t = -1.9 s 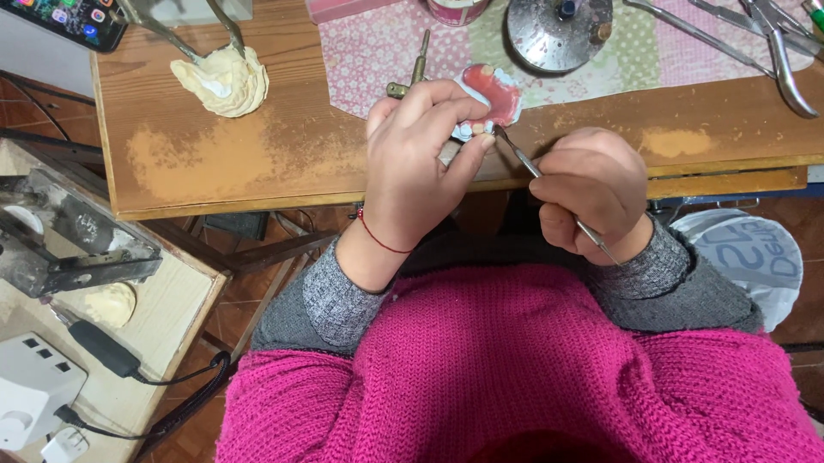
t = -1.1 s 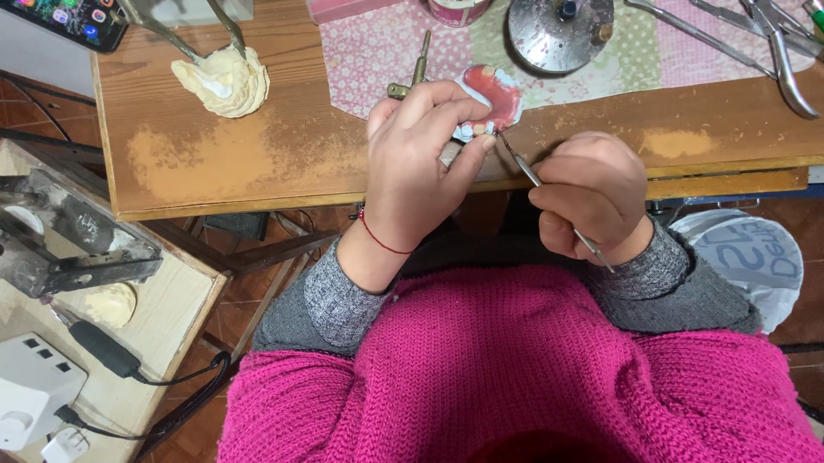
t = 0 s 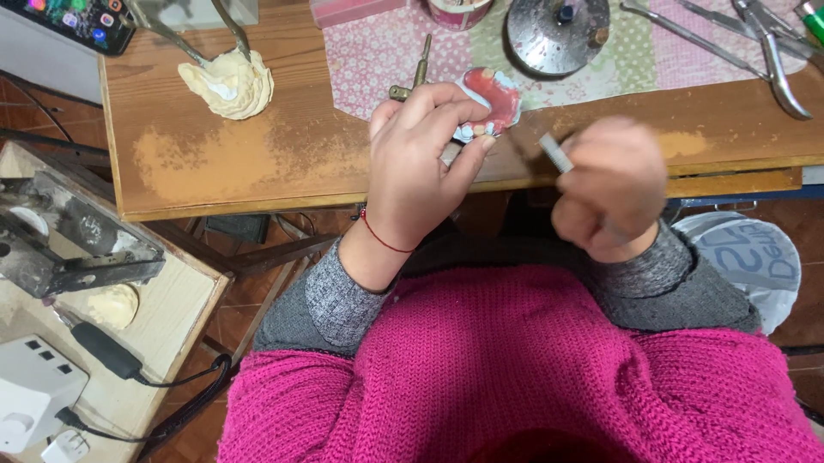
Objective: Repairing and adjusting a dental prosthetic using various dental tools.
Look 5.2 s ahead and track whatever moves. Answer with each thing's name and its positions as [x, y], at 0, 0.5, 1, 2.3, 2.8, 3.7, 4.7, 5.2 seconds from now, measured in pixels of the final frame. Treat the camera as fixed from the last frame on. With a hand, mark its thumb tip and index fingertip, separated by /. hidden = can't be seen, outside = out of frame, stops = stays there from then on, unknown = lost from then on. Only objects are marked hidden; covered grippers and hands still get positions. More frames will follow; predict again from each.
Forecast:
metal wax carver: [575, 176] outside [641, 131] [546, 176] [726, 23] [577, 144] [565, 156] [576, 154]
denture on blue cast with brass articulator: [488, 104] [487, 106] [489, 102] [480, 90] stops
left hand: [487, 140]/[480, 114] [487, 141]/[479, 119] [489, 134]/[481, 113] [474, 120]/[467, 95] stops
right hand: [572, 170]/[571, 174] outside [647, 133]/[634, 106] [536, 181]/[539, 172] [704, 0]/[681, 22] [573, 149]/[566, 124] [532, 154]/[547, 131] [548, 145]/[555, 130]

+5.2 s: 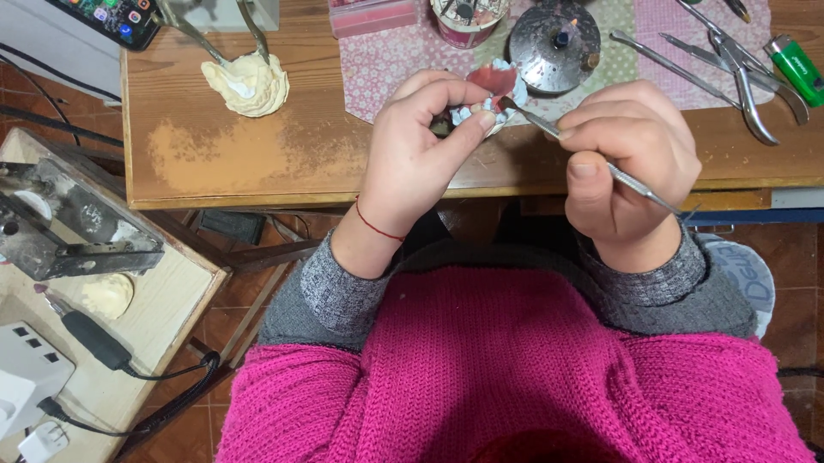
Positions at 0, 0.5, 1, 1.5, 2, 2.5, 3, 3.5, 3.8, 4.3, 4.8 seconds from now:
metal wax carver: [592, 157] [574, 169] [576, 172] [587, 168] [591, 168] [581, 177] [590, 174] [677, 121] [661, 55] [669, 65] [621, 133]
right hand: [567, 146]/[572, 134] [556, 156]/[562, 146] [558, 162]/[566, 152] [568, 158]/[575, 148] [572, 159]/[580, 149] [565, 166]/[570, 160] [575, 163]/[580, 156] [657, 104]/[644, 93] [673, 36]/[648, 51] [675, 42]/[654, 51] [644, 123]/[619, 112]

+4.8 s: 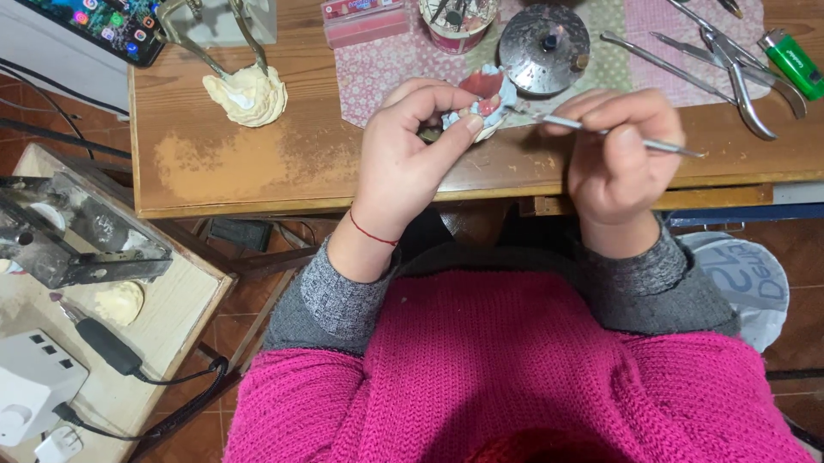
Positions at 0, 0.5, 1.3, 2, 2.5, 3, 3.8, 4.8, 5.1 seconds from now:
metal wax carver: [605, 132] [585, 133] [589, 130] [729, 17] [743, 54] [643, 78] [629, 82] [647, 87] [647, 87]
denture on blue cast with brass articulator: [484, 100] [482, 101] [483, 105] [501, 115] [516, 120] [525, 125] [506, 132] [472, 118] [449, 147]
left hand: [474, 123]/[473, 103] [472, 124]/[472, 104] [474, 127]/[471, 106] [482, 143]/[475, 122] [491, 149]/[482, 130] [494, 159]/[484, 131] [490, 167]/[480, 134] [481, 149]/[426, 92] [473, 147]/[420, 63]
right hand: [626, 122]/[603, 112] [601, 132]/[578, 127] [604, 126]/[580, 125] [715, 0]/[685, 0] [718, 47]/outside [638, 83]/[646, 72] [641, 109]/[647, 95] [462, 162]/[487, 75] [465, 157]/[460, 96]

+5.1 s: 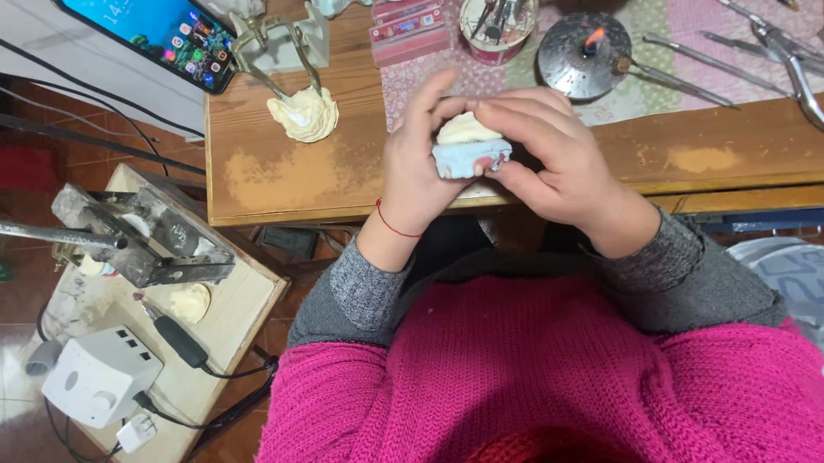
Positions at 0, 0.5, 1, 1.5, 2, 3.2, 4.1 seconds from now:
denture on blue cast with brass articulator: [470, 148] [478, 155] [494, 146] [493, 124] [493, 141] stops
left hand: [501, 153]/[450, 79] [515, 158]/[493, 96] [521, 183]/[481, 110] [395, 104]/[393, 98] [392, 90]/[394, 92] [429, 111]/[426, 80] [440, 125]/[429, 103]
right hand: [492, 163]/[486, 106] [505, 157]/[491, 122] [527, 160]/[532, 116] [531, 132]/[541, 113] [555, 137]/[569, 113] [438, 88]/[439, 108] [444, 109]/[441, 125]

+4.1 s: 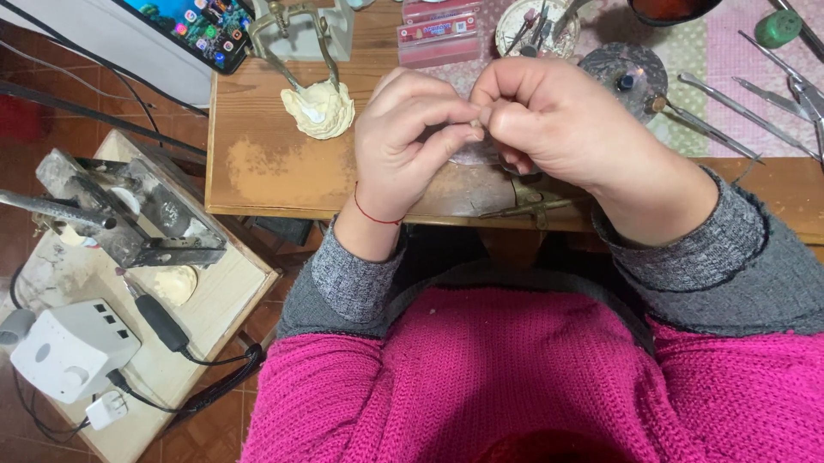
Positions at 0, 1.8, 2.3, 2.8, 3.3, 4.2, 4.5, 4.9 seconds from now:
black rotary handpiece: [158, 320] [158, 320] [158, 320] [158, 320] [158, 320] [158, 320] [158, 320] [156, 299]
left hand: [479, 130]/[472, 108] [450, 137]/[438, 143] [508, 46]/[495, 40] [513, 45]/[517, 27] [516, 37]/[511, 22] [272, 150]/[259, 144] [279, 167]/[264, 165] [192, 301]/[163, 305]

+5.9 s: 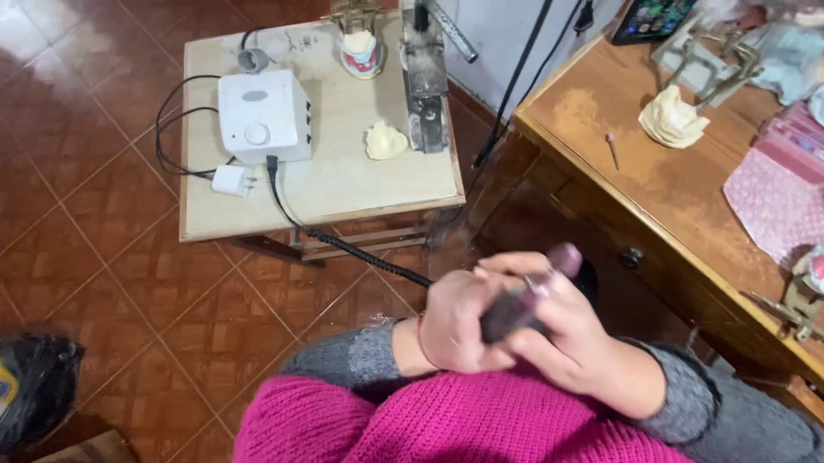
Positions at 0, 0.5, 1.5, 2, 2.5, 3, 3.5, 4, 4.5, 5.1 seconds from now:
black rotary handpiece: [512, 310] [555, 239] [596, 281] [629, 282] [656, 290] [649, 284] [588, 234] [538, 239] [529, 239] [551, 240]
large purple grinding bur: [563, 260] [623, 173] [799, 269] hidden hidden hidden hidden hidden hidden hidden
small pink-tipped bur: [612, 148] [612, 148] [612, 148] hidden hidden hidden [588, 146] [516, 191] [516, 193] [534, 194]
left hand: [520, 351]/[504, 279] [541, 287]/[530, 221] [773, 292]/[726, 308] outside [696, 79]/[693, 65] [615, 128]/[593, 113] [596, 156]/[601, 140] [517, 178]/[504, 169] [525, 188]/[512, 180] [543, 193]/[528, 185]
right hand: [505, 338]/[488, 287] [525, 276]/[511, 235] [568, 327]/[568, 307] [622, 326]/[626, 313] [641, 317]/[632, 311] [628, 304]/[615, 306] [568, 259]/[590, 213] [532, 260]/[541, 205] [516, 255]/[535, 212] [521, 255]/[560, 233]

